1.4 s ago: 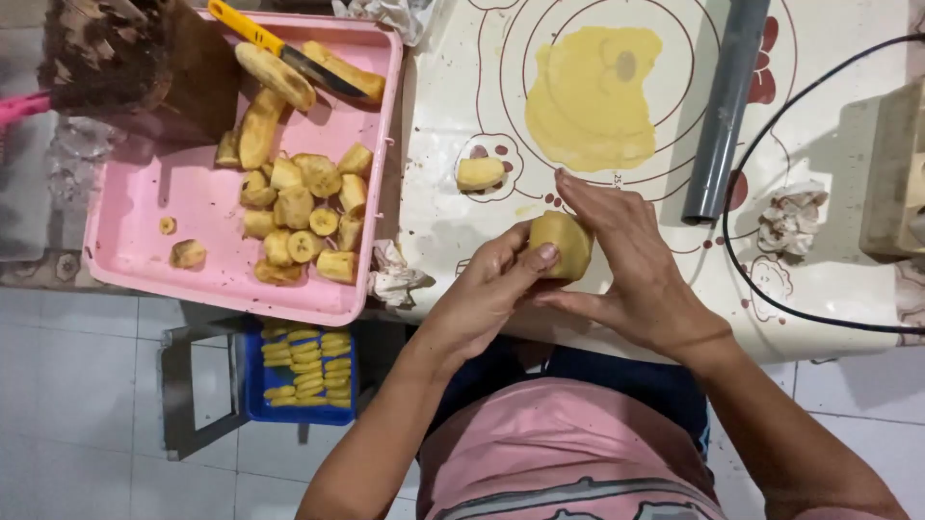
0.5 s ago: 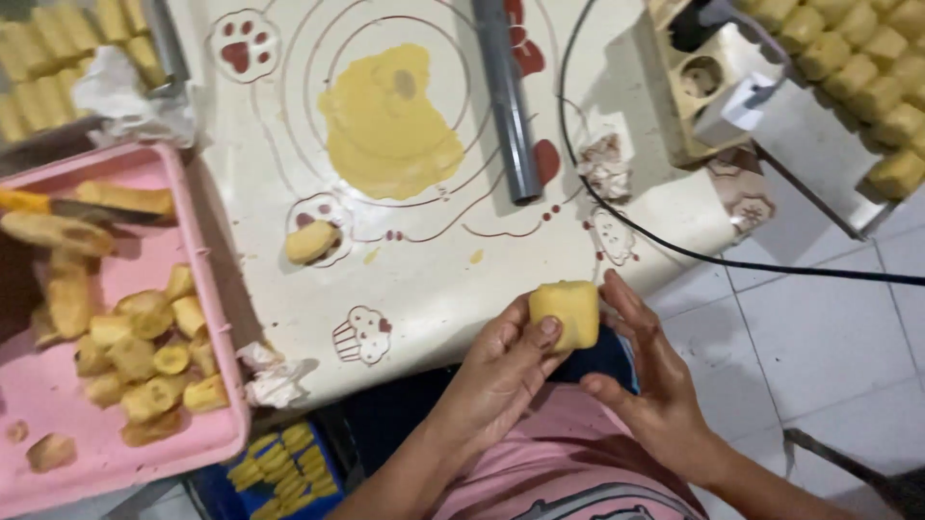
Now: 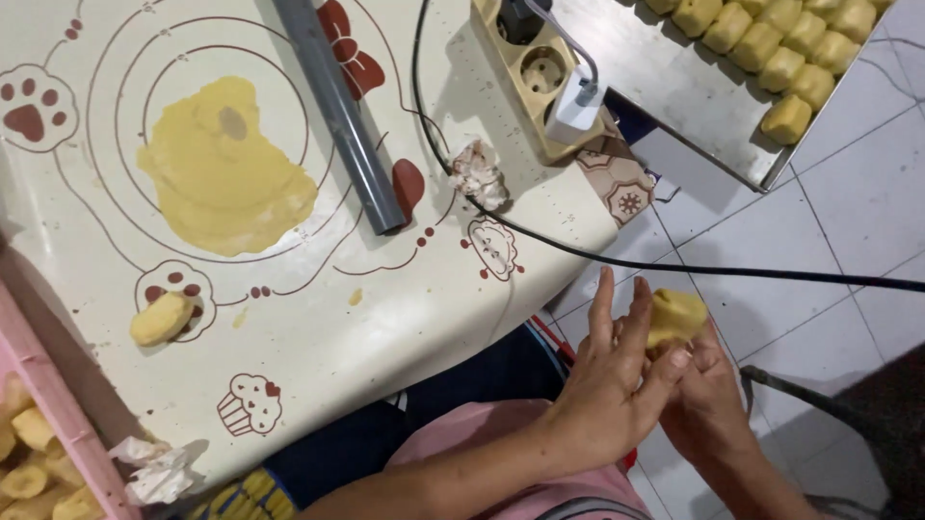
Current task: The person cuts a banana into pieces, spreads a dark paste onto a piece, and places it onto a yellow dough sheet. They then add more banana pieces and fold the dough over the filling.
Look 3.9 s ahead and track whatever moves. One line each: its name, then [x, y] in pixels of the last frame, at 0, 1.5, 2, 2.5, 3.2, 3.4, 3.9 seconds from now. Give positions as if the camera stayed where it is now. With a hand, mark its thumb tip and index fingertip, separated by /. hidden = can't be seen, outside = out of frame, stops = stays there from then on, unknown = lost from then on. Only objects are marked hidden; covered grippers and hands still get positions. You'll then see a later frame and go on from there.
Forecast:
yellow dough-wrapped pastry: [675, 316] [762, 93] hidden hidden hidden hidden hidden
short peeled banana piece: [162, 318] [162, 318] [162, 318] [162, 318] [150, 355] outside outside
left hand: [678, 359]/[646, 274] [575, 349]/[577, 326] [550, 362]/[556, 331] [295, 405]/[288, 363] outside/[131, 508] outside/[130, 517] outside/[150, 493]
right hand: [662, 347]/[659, 297] [766, 105]/[767, 108] [716, 104]/[737, 106] [544, 403]/[559, 381] [131, 407]/[70, 376] outside outside

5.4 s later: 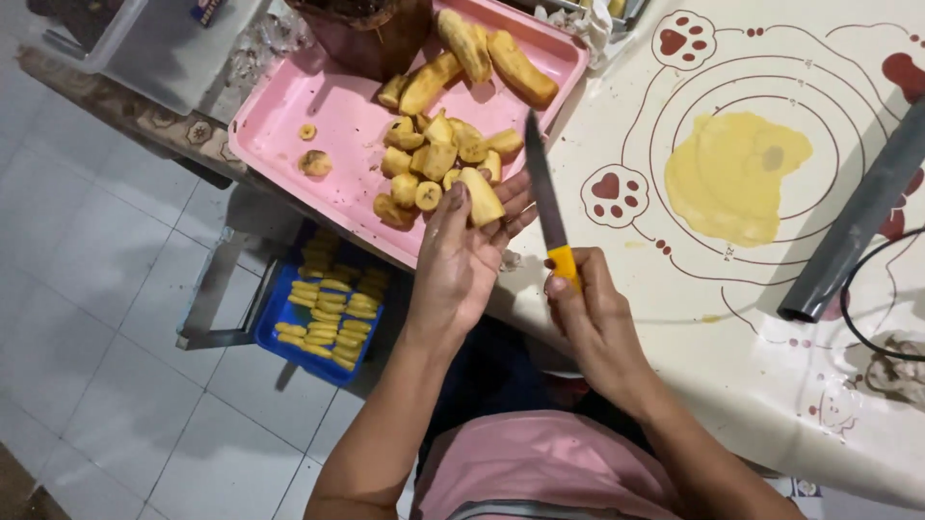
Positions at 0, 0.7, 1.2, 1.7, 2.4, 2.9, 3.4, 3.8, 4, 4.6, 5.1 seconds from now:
short peeled banana piece: [480, 196] [478, 201] [495, 204] [511, 212] [486, 215] [473, 216] [469, 211] [452, 213] [428, 211] [333, 180] [313, 110]
knife with yellow-orange handle: [554, 231] [512, 228] [523, 237] [522, 228] [504, 244] [489, 240] [475, 226] [454, 219] [483, 159] [515, 52] [477, 42]
left hand: [463, 185]/[491, 167] [476, 212]/[487, 167] [498, 225]/[497, 173] [515, 227]/[516, 180] [508, 228]/[495, 189] [493, 226]/[483, 191] [473, 204]/[476, 175] [442, 202]/[448, 183] [415, 201]/[423, 181] [312, 168]/[323, 158] [294, 97]/[301, 103]
right hand: [561, 287]/[549, 263] [547, 275]/[518, 223] [550, 280]/[527, 221] [541, 272]/[534, 211] [518, 273]/[510, 211] [503, 266]/[493, 200] [496, 250]/[478, 190] [481, 245]/[467, 188] [508, 194]/[498, 163] [529, 66]/[546, 52] outside

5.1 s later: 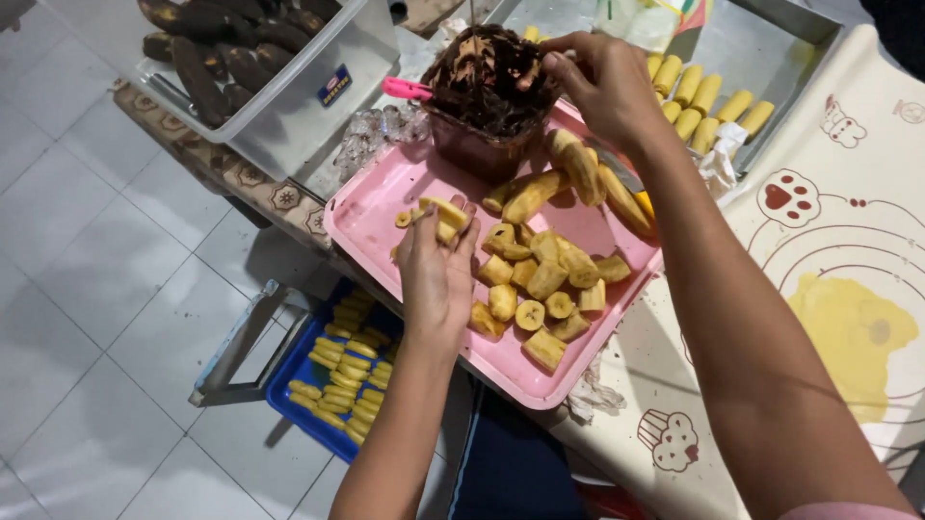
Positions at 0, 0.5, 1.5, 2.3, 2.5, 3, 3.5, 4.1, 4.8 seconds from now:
short peeled banana piece: [441, 218] [437, 171] [467, 159] [466, 164] [464, 159] [459, 152] [450, 156] [445, 153] [437, 148]
chocolate-coated white spoon: hidden hidden hidden hidden hidden [530, 77] [532, 76] [494, 92] [531, 89]
left hand: [437, 210]/[444, 219] [433, 168]/[444, 161] [454, 152]/[453, 151] [456, 155]/[444, 148] [458, 154]/[446, 146] [455, 149]/[447, 136] [442, 154]/[449, 158] [439, 149]/[437, 132] [428, 143]/[437, 141]
right hand: [545, 67]/[547, 58] [525, 25]/[529, 32] [503, 48]/[528, 75] [529, 7]/[555, 47] [533, 26]/[538, 49] [555, 28]/[540, 62] [585, 27]/[550, 64] [502, 66]/[501, 86] [568, 50]/[537, 79]

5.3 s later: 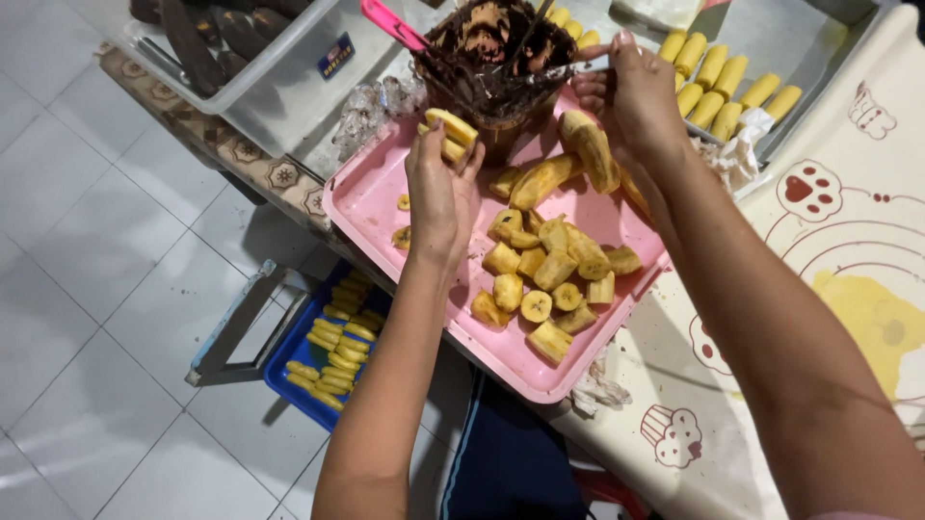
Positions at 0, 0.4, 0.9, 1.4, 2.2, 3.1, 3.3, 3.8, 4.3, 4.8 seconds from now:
short peeled banana piece: [448, 133] [458, 143] [524, 192] [546, 210] [605, 241] [631, 280] [638, 289] [642, 304] [640, 305] [632, 307]
chocolate-coated white spoon: [556, 74] [604, 32] [678, 186] [715, 226] [733, 296] [721, 328] [729, 331] [748, 347] [749, 358] [756, 373]
left hand: [442, 131]/[451, 133] [448, 135]/[459, 143] [515, 181]/[532, 161] [528, 197]/[554, 185] [584, 246]/[608, 214] [603, 278]/[618, 273] [611, 282]/[626, 300] [627, 309]/[655, 262] [623, 314]/[638, 274] [639, 340]/[638, 277]
right hand: [629, 38]/[586, 58] [740, 13]/[678, 25] [849, 202]/[771, 192] [881, 250]/[804, 228] [854, 432]/[792, 366] [794, 438]/[797, 425] [800, 434]/[797, 427] [848, 485]/[831, 462] [829, 475]/[824, 460] outside/[841, 482]

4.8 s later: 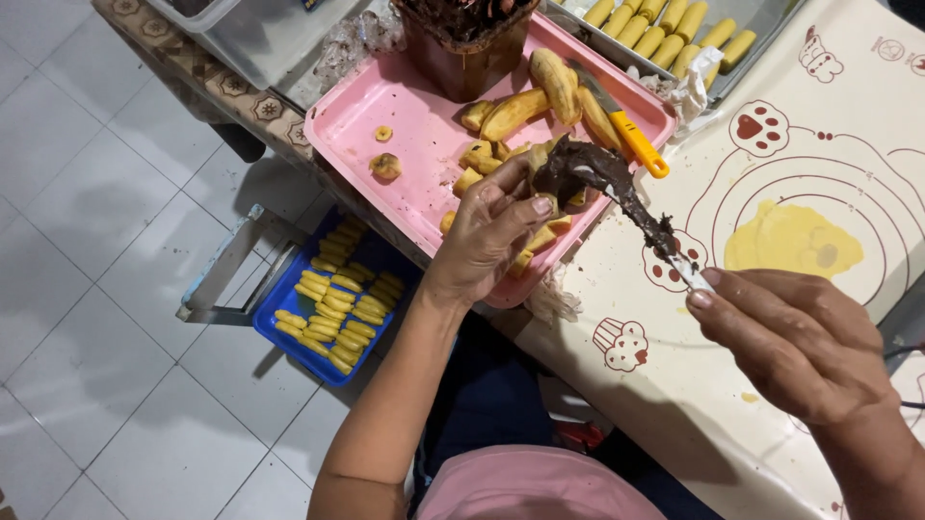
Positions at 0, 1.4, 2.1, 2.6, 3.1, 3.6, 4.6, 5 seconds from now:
short peeled banana piece: [551, 179] [565, 203] [549, 214] [542, 222] [543, 225] [546, 232] [562, 223] [557, 223]
chocolate-coated white spoon: [642, 218] [652, 206] [631, 235] [649, 237] [661, 248] [651, 252] [726, 220] [722, 216]
left hand: [552, 201]/[560, 157] [536, 205]/[569, 178] [516, 201]/[555, 182] [517, 213]/[560, 179] [519, 218]/[551, 188] [522, 227]/[550, 194] [537, 237]/[557, 196] [537, 234]/[563, 198]
right hand: [723, 327]/[699, 297] [726, 298]/[715, 287] [686, 336]/[674, 311] [746, 346]/[731, 322] [757, 367]/[741, 330] [738, 373]/[721, 334] [892, 266]/[861, 255] [892, 248]/[848, 229]

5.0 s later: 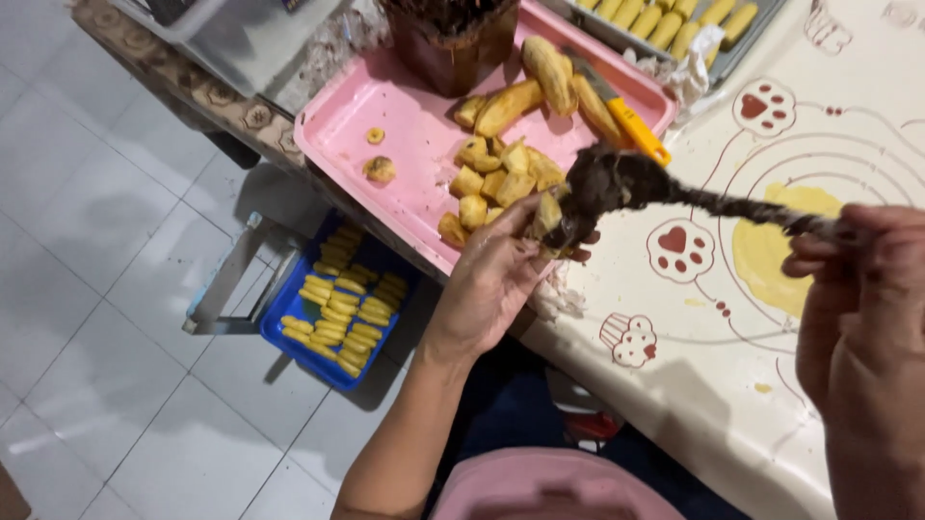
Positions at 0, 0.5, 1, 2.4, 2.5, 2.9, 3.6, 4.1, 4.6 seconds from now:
chocolate-coated white spoon: [730, 207] [706, 233] [701, 212] [721, 222] [719, 216] [684, 202] [707, 220] [676, 222] [650, 237]
left hand: [537, 236]/[562, 196] [557, 245]/[575, 200] [556, 229]/[596, 192] [548, 236]/[582, 189] [546, 238]/[574, 188] [577, 255]/[568, 189] [540, 237]/[557, 190] [545, 247]/[551, 193] [531, 235]/[572, 220]
right hand: [913, 235]/[865, 215] [837, 284]/[796, 277] [820, 283]/[799, 271] [851, 264]/[830, 252] [839, 247]/[818, 238] [783, 221]/[759, 213] [826, 254]/[808, 240] [788, 296]/[778, 270] [740, 304]/[725, 309]

